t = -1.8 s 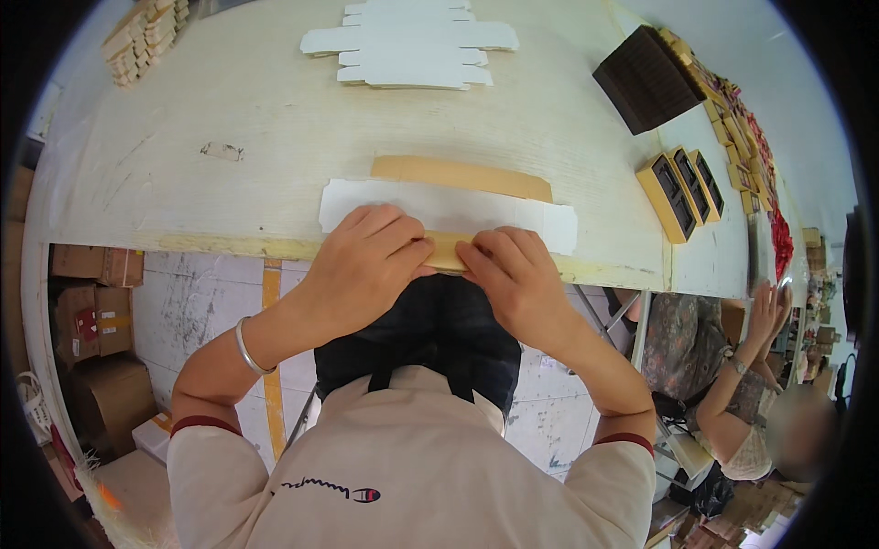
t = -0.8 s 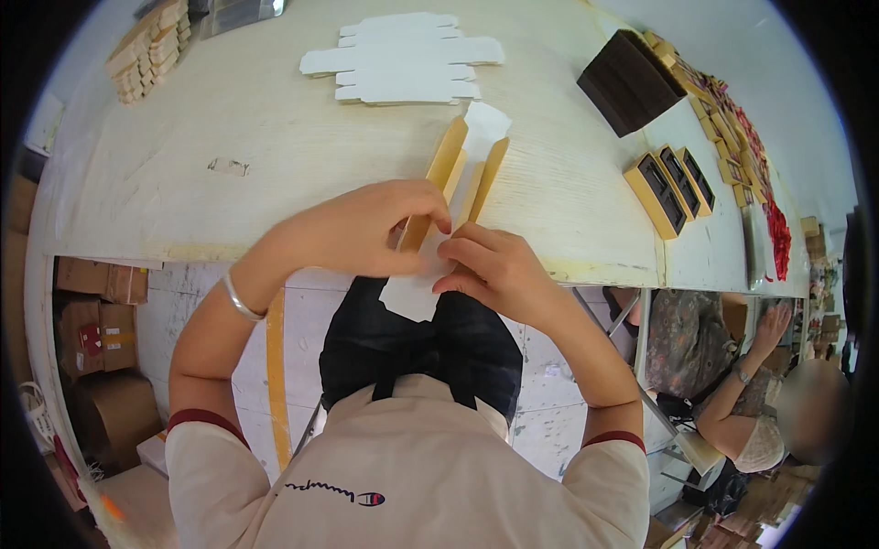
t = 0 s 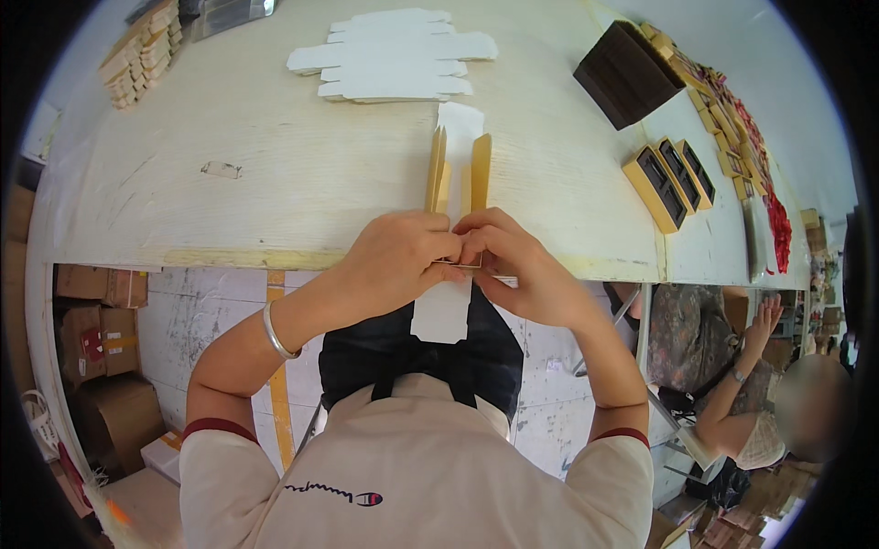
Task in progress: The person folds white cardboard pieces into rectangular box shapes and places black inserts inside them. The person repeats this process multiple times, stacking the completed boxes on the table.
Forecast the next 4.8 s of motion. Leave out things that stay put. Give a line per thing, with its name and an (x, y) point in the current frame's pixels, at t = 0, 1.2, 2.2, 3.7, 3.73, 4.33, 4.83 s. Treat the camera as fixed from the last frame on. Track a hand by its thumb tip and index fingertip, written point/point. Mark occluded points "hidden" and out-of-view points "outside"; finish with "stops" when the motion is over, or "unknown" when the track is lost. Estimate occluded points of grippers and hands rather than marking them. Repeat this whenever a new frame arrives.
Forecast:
gold and white cardboard box: (456, 200) (479, 220) (492, 217) (494, 230) (500, 232) (490, 222) (500, 207)
left hand: (461, 281)/(445, 264) (458, 285)/(446, 275) (441, 272)/(445, 248) (440, 284)/(426, 256) (436, 288)/(420, 255) (415, 257)/(407, 219) (428, 247)/(438, 194)
right hand: (477, 286)/(470, 259) (481, 299)/(465, 274) (484, 269)/(492, 251) (497, 239)/(494, 212) (509, 227)/(506, 198) (504, 262)/(518, 249) (661, 83)/(666, 82)

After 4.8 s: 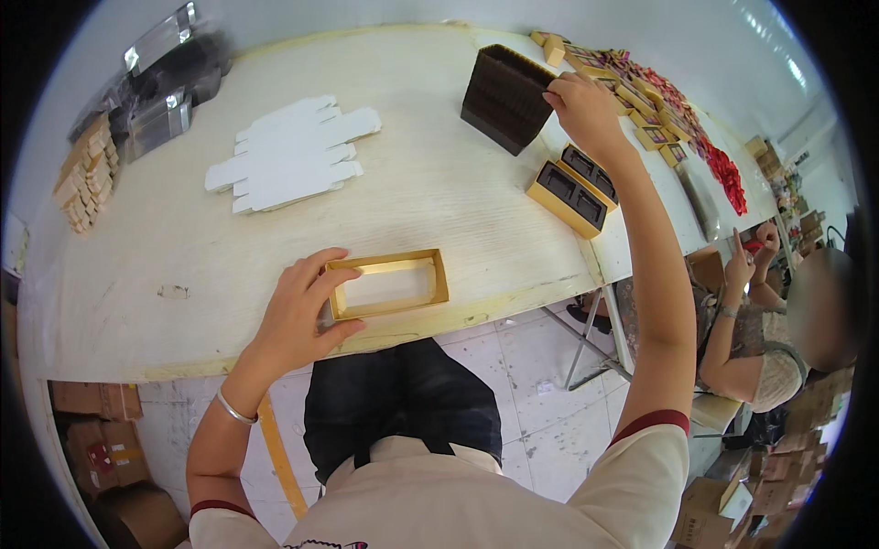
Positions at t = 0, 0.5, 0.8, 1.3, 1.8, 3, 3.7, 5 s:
gold and white cardboard box: (387, 284) (390, 286) (369, 292) (374, 309) (377, 310) (625, 170) (631, 173) (631, 173)
black plastic insert tray: (522, 66) (476, 140) (428, 290) (391, 295) (381, 285) (633, 162) (638, 166) (638, 166)
gold and white cardboard box: (293, 152) (293, 152) (293, 152) (293, 152) (293, 152) (295, 147) (343, 234) (376, 282)
left hand: (358, 325)/(353, 276) (359, 324)/(351, 263) (367, 323)/(371, 250) (386, 342)/(386, 245) (394, 342)/(390, 255) (286, 205)/(290, 167) (331, 288)/(340, 281) (397, 348)/(401, 339)
right hand: (545, 93)/(552, 88) (572, 141)/(563, 147) (486, 252)/(471, 264) (438, 320)/(424, 280) (418, 349)/(409, 284) (636, 177)/(644, 154) (439, 319)/(432, 283) (417, 333)/(424, 310)

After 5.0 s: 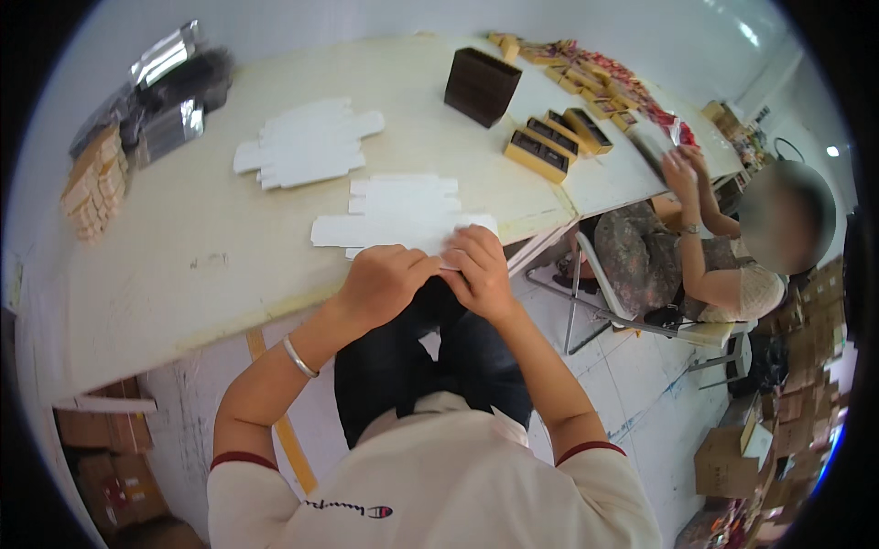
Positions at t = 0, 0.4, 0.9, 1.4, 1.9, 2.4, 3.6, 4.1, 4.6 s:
gold and white cardboard box: (404, 222) (415, 219) (412, 222) (401, 211) (399, 208) (431, 229) (448, 223) (444, 210) (457, 203)
left hand: (427, 274)/(429, 266) (416, 277)/(414, 258) (384, 286)/(384, 276) (405, 254)/(393, 256) (415, 262)/(399, 241) (395, 221)/(411, 202) (424, 263)/(418, 249) (434, 257)/(422, 238) (441, 269)/(445, 249)
right hand: (439, 267)/(444, 240) (445, 260)/(439, 240) (422, 280)/(421, 268) (415, 252)/(424, 250) (417, 278)/(415, 268) (469, 300)/(450, 264) (470, 245)/(477, 240) (473, 240)/(454, 229) (463, 261)/(466, 240)

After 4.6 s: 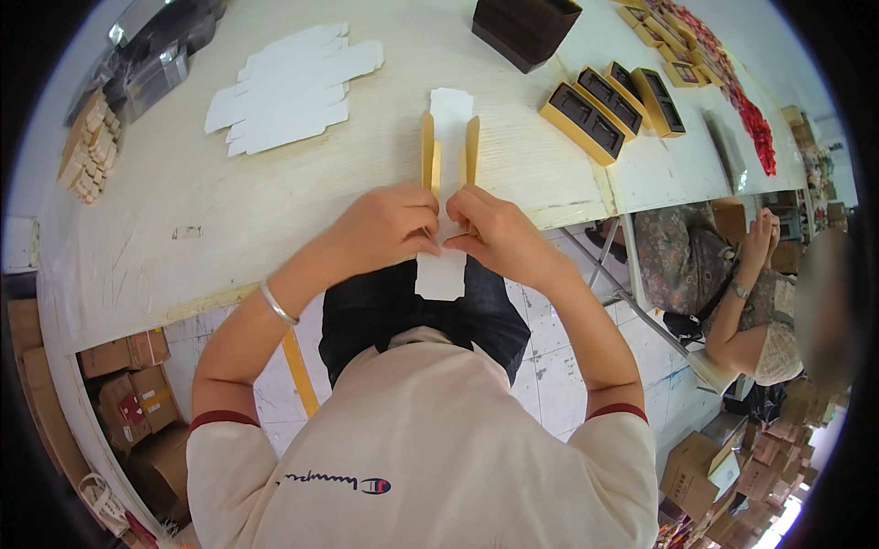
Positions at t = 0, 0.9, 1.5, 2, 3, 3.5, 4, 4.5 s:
gold and white cardboard box: (448, 185) (432, 171) (437, 165) (419, 195) (424, 190) (413, 189) (411, 184) (420, 190)
left hand: (427, 251)/(435, 229) (439, 216)/(442, 198) (427, 228)/(429, 215) (409, 252)/(412, 227) (418, 248)/(425, 220) (422, 238)/(419, 231) (413, 221)/(412, 197) (408, 241)/(400, 235)
right hand: (454, 246)/(460, 223) (459, 218)/(460, 202) (454, 238)/(441, 219) (450, 233)/(441, 210) (449, 250)/(449, 235) (461, 259)/(430, 226) (430, 233)/(431, 215) (429, 199)/(427, 184)

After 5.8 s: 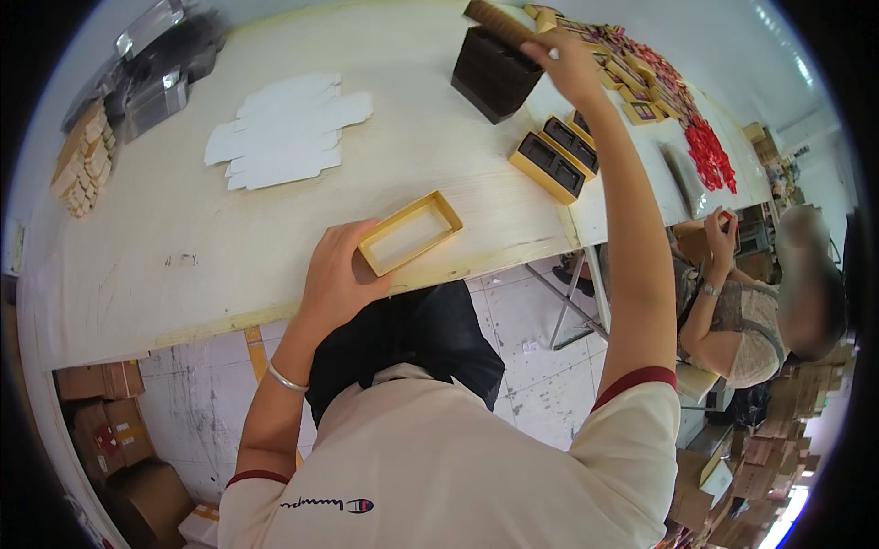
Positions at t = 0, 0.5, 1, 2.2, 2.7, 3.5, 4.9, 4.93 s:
gold and white cardboard box: (409, 233) (380, 259) (401, 261) (423, 240) (580, 144) stops
black plastic insert tray: (503, 25) (439, 249) (410, 241) (432, 226) (589, 136) stops
gold and white cardboard box: (288, 130) (288, 130) (288, 130) (288, 130) (279, 133) (372, 244) (387, 276) (388, 275)
left hand: (387, 275)/(376, 220) (394, 288)/(397, 211) (383, 270)/(398, 210) (378, 252)/(368, 168) (277, 179)/(279, 169) (407, 291)/(399, 267) (376, 244)/(383, 237) (379, 242)/(385, 237)
right hand: (521, 48)/(530, 43) (480, 211)/(481, 234) (456, 270)/(439, 231) (447, 276)/(462, 228) (532, 191)/(539, 165) (424, 283)/(429, 272) (434, 329)/(422, 303) (432, 324)/(423, 299)

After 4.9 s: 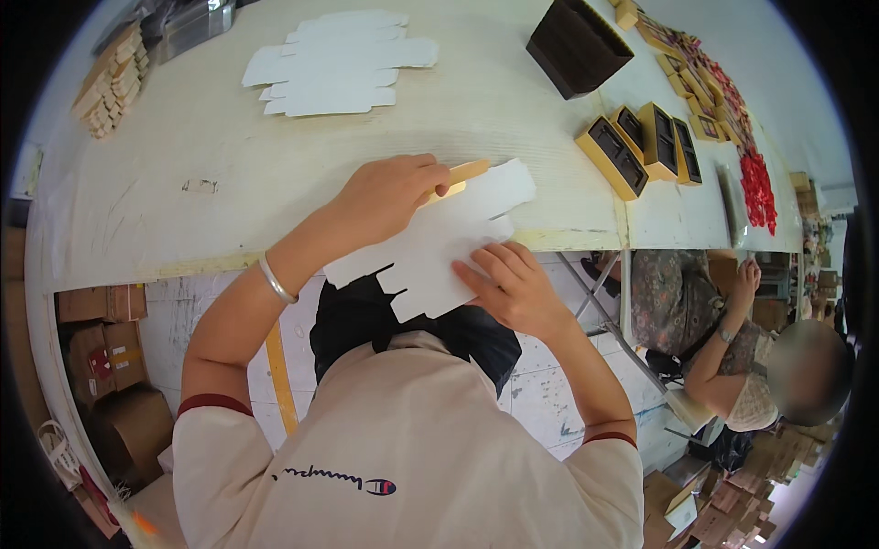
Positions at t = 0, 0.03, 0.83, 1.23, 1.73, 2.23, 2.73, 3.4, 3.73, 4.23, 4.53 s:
gold and white cardboard box: (433, 236) (433, 235) (438, 214) (460, 201) (455, 197) (455, 194) (458, 179) (451, 187) (449, 201) (454, 214) (451, 205)
left hand: (424, 198)/(433, 192) (427, 197)/(435, 193) (421, 238)/(426, 217) (449, 241)/(452, 199) (440, 252)/(430, 238) (440, 243)/(440, 236) (442, 229)/(452, 196) (400, 218)/(403, 210) (425, 257)/(432, 217) (424, 273)/(432, 237) (440, 253)/(442, 242)
right hand: (467, 302)/(462, 271) (466, 296)/(463, 267) (448, 234)/(452, 222) (458, 259)/(454, 223) (454, 248)/(465, 240) (474, 279)/(452, 226) (456, 232)/(468, 203) (493, 208)/(492, 189) (465, 245)/(461, 214) (476, 277)/(475, 242) (456, 257)/(467, 240)

